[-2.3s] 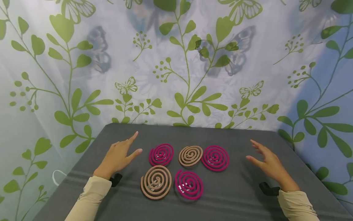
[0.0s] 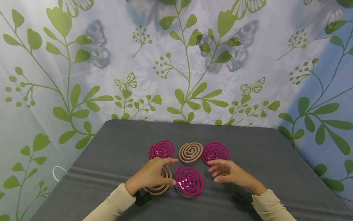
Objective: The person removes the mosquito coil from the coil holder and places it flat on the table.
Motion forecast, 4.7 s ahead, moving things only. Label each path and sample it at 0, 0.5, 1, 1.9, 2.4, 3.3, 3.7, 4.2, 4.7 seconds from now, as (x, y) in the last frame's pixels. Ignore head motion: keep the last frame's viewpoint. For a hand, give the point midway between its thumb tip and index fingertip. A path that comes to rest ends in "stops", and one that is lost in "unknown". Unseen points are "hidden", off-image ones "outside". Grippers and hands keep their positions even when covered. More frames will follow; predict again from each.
pink mosquito coil: (189, 181) (189, 181) (189, 181) (189, 178) (192, 171) (202, 164) (209, 160) (217, 156) (225, 155)
left hand: (180, 172) (181, 175) (182, 179) (182, 176) (184, 169) (194, 163) (202, 160) (211, 156) (218, 155)
right hand: (213, 172) (209, 174) (205, 178) (203, 177) (206, 169) (214, 164) (221, 160) (230, 157) (238, 155)

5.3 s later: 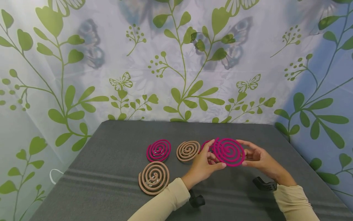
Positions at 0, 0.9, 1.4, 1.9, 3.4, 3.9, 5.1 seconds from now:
pink mosquito coil: (229, 152) (238, 153) (242, 154) (244, 154) (245, 156) (244, 156) (241, 157)
left hand: (223, 153) (232, 154) (236, 154) (238, 155) (239, 158) (239, 159) (242, 163)
right hand: (242, 152) (250, 154) (254, 155) (257, 156) (259, 158) stops

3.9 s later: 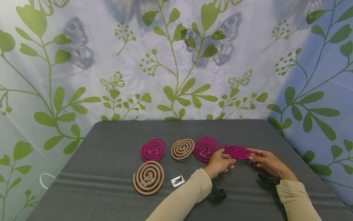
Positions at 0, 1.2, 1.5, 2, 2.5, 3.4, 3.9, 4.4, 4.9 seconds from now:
left hand: (233, 155) (235, 158) (236, 158) (236, 155) (233, 155) (216, 161) (206, 166) (189, 169) (175, 170)
right hand: (251, 153) (251, 154) (251, 155) (250, 152) (248, 147) (239, 144) (232, 148) (224, 153) (215, 157)

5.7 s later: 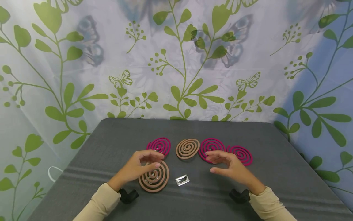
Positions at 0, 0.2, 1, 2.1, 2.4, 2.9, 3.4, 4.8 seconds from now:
left hand: (164, 161) (160, 161) (145, 159) (144, 164) (144, 166) (145, 169) stops
right hand: (211, 162) (208, 164) (196, 164) (180, 167) (175, 167) (169, 174) (169, 177) (171, 173)

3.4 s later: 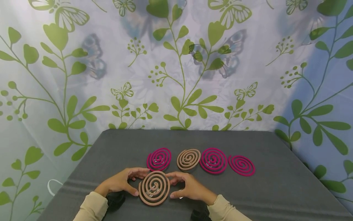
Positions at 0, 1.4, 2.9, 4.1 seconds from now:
tan mosquito coil: (154, 188) (155, 186) (161, 174) (173, 169)
left hand: (146, 181) (147, 180) (152, 171) (164, 167)
right hand: (170, 187) (171, 183) (176, 172) (188, 166)

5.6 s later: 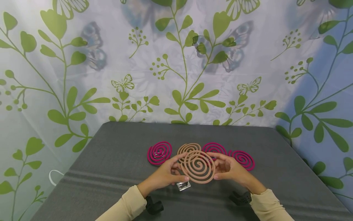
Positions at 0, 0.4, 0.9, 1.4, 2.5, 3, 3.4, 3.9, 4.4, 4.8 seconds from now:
tan mosquito coil: (198, 167) (206, 167) (214, 166) (222, 164) (237, 161) (245, 161) (249, 161) (254, 161) (258, 160) (263, 160)
left hand: (191, 165) (198, 165) (206, 165) (213, 163) (230, 161) (237, 161) (243, 161) (246, 159) (250, 159) (254, 159)
right hand: (212, 165) (220, 165) (228, 164) (235, 162) (250, 161) (259, 162) (264, 163) (269, 164) (273, 163) (279, 163)

